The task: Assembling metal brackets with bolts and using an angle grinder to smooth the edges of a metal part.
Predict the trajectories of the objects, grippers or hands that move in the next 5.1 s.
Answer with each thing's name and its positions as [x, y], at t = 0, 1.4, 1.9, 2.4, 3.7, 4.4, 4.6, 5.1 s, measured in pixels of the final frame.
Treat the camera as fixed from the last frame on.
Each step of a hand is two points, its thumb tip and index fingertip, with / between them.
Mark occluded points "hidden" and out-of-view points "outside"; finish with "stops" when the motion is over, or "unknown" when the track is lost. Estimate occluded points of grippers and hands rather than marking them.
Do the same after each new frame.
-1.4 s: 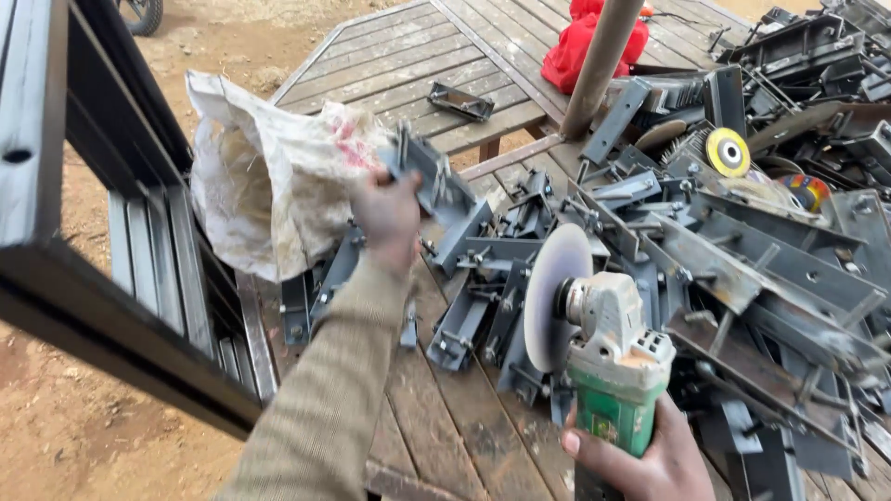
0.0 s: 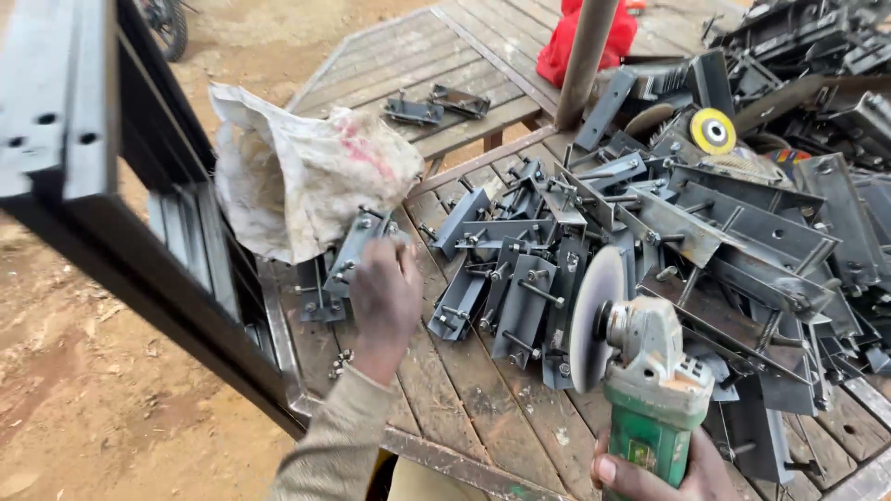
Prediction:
green angle grinder: [649, 379] hidden hidden [657, 480] outside outside stops
grey steel angle bracket with bolts: [354, 253] [385, 299] [457, 396] [477, 421] [502, 430] [503, 441] [504, 445] [501, 449]
left hand: [408, 244]/[407, 241] [367, 298]/[403, 280] [412, 351]/[439, 327] [506, 412]/[460, 358] [505, 445]/[498, 370] [503, 456]/[509, 377] stops

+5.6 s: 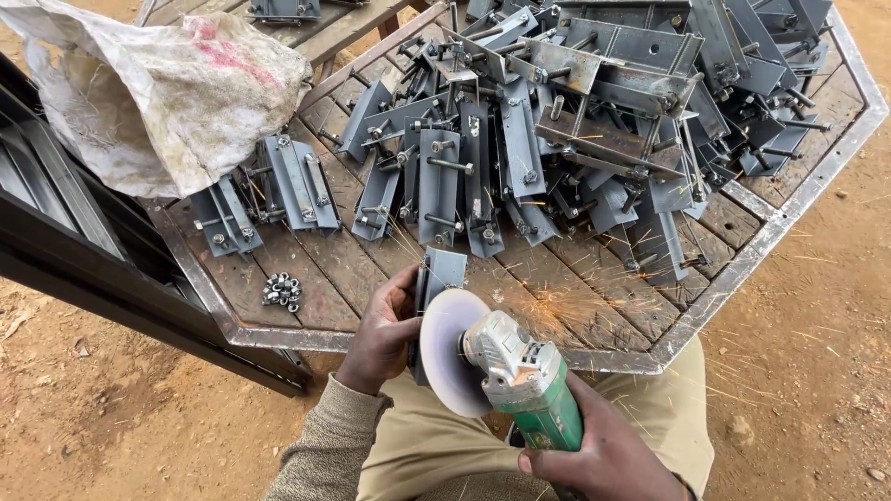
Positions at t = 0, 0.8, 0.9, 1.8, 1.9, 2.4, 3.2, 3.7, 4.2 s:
green angle grinder: [519, 372] [519, 373] [519, 373] [519, 374] [519, 374] [524, 370] [570, 320] [565, 317] [584, 313]
grey steel angle bracket with bolts: [437, 312] [435, 314] [435, 314] [435, 316] [434, 316] [434, 321] [443, 341] [451, 349] [455, 349]
left hand: [442, 320]/[448, 263] [438, 321]/[439, 259] [438, 323]/[438, 262] [437, 325]/[442, 264] [435, 325]/[439, 263] [437, 327]/[434, 266] [454, 342]/[463, 292] [467, 351]/[478, 299] [465, 352]/[475, 295]
right hand: [519, 459]/[518, 374] [522, 459]/[514, 377] [520, 460]/[515, 378] [520, 458]/[516, 372] [525, 462]/[518, 383] [525, 459]/[523, 379] [562, 388]/[608, 367] [561, 382]/[609, 363] [568, 378]/[609, 333]

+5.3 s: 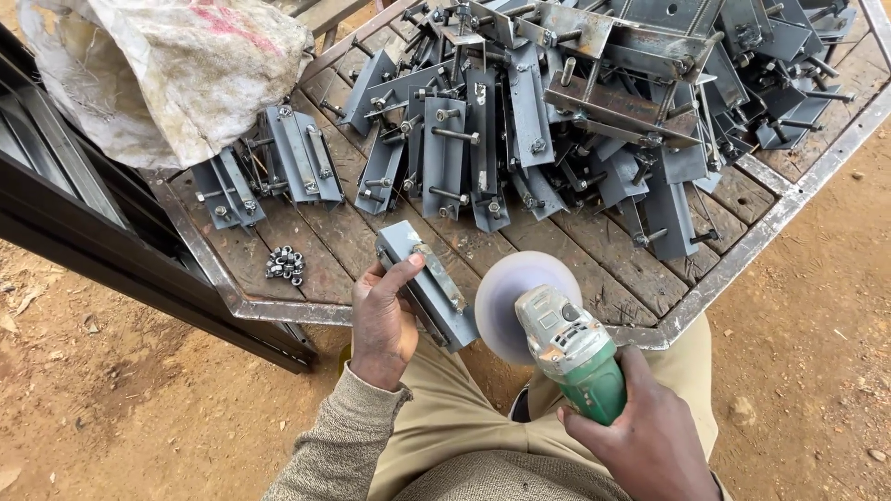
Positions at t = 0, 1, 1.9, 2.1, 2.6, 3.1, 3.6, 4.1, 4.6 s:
grey steel angle bracket with bolts: [427, 285] [444, 281] stops
left hand: [420, 259]/[410, 250] [445, 247]/[437, 242] [448, 248]/[439, 242] [448, 249]/[438, 241] [451, 250]/[442, 240] [453, 249]/[442, 244] [446, 248]/[436, 243] [448, 247]/[435, 248] [450, 248]/[441, 236]

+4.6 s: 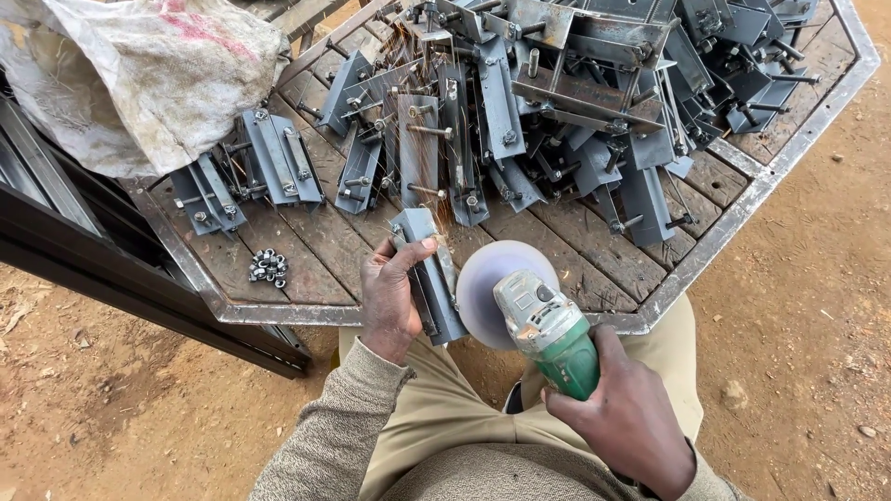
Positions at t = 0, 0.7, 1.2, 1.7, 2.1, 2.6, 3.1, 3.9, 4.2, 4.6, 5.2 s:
green angle grinder: [544, 326] [540, 325] [575, 315] [567, 334] [552, 342] [584, 332] [595, 336] [542, 357] [532, 357] [528, 349] [523, 340]
grey steel angle bracket with bolts: [429, 276] [438, 278] [410, 254] [411, 242] [413, 259] [438, 279] [438, 285] [447, 279] [446, 278] stops
left hand: [430, 244]/[421, 232] [444, 248]/[434, 236] [380, 230]/[376, 227] [388, 247]/[384, 243] [383, 267]/[392, 266] [422, 255]/[396, 243] [453, 310]/[422, 274] [444, 260]/[452, 238] [436, 256]/[441, 262] [426, 249]/[433, 247] [425, 251]/[432, 254]
right hand: [552, 395]/[584, 362] [546, 393]/[576, 360] [568, 389]/[598, 349] [560, 405]/[598, 369] [552, 418]/[572, 343] [574, 410]/[604, 357] [581, 410]/[616, 353] [540, 434]/[562, 352] [530, 435]/[546, 350] [528, 426]/[537, 346] [523, 418]/[534, 352]

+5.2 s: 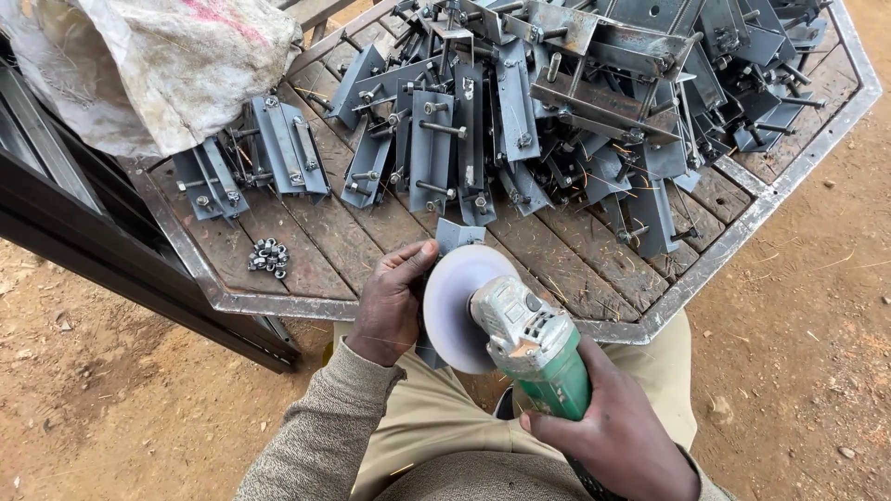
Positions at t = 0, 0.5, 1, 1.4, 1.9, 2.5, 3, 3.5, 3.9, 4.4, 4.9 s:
green angle grinder: [529, 341] [533, 342] [531, 358] [533, 357] [538, 358] [535, 366] [576, 348] [573, 355] [545, 365] stops
grey steel angle bracket with bolts: [447, 276] [449, 278] [451, 282] [452, 286] [455, 289] [455, 289] [436, 290] stops
left hand: [434, 246]/[442, 250] [435, 249]/[438, 242] [438, 253]/[451, 257] [438, 257]/[446, 255] [443, 262]/[454, 259] [443, 260]/[452, 257] [426, 248]/[427, 235] [449, 264]/[442, 241] [461, 278]/[452, 240] stops
right hand: [527, 419]/[539, 353] [530, 422]/[541, 349] [531, 439]/[539, 360] [535, 435]/[546, 365] [541, 444]/[544, 365] [536, 447]/[547, 366] [562, 426]/[577, 356] [558, 430]/[571, 346] [542, 441]/[552, 366] [538, 440]/[552, 357] [538, 440]/[553, 357]

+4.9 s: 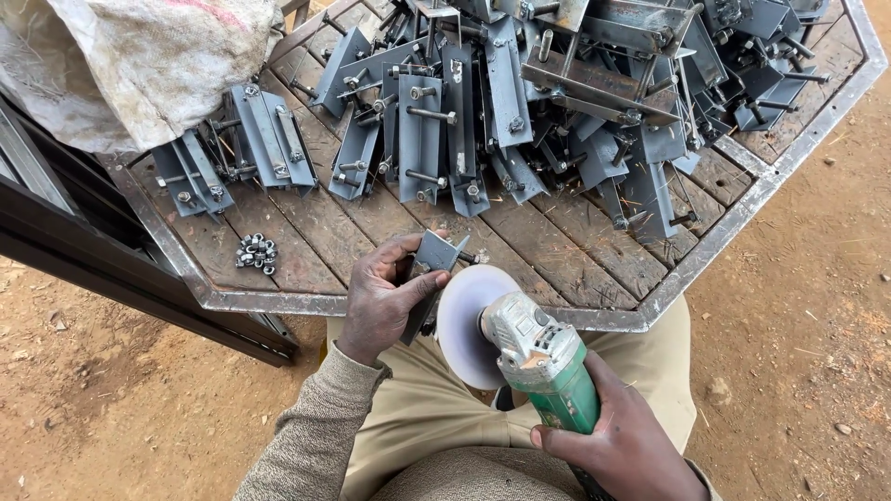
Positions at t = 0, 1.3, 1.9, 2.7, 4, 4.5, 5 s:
green angle grinder: [537, 356] [552, 348] [566, 348] [543, 362] [533, 365] stops
grey steel angle bracket with bolts: [427, 278] [417, 287] [412, 286] [421, 254] stops
left hand: [449, 274]/[441, 238] [437, 286]/[431, 245] [428, 283]/[421, 239] [397, 255]/[413, 215] [425, 249]/[431, 217] [426, 251]/[430, 219] [425, 253]/[423, 220]
right hand: [534, 434]/[549, 349] [547, 424]/[558, 354] [559, 421]/[573, 346] [543, 448]/[541, 350] [528, 455]/[530, 343] [530, 457]/[529, 347] [530, 458]/[527, 353]

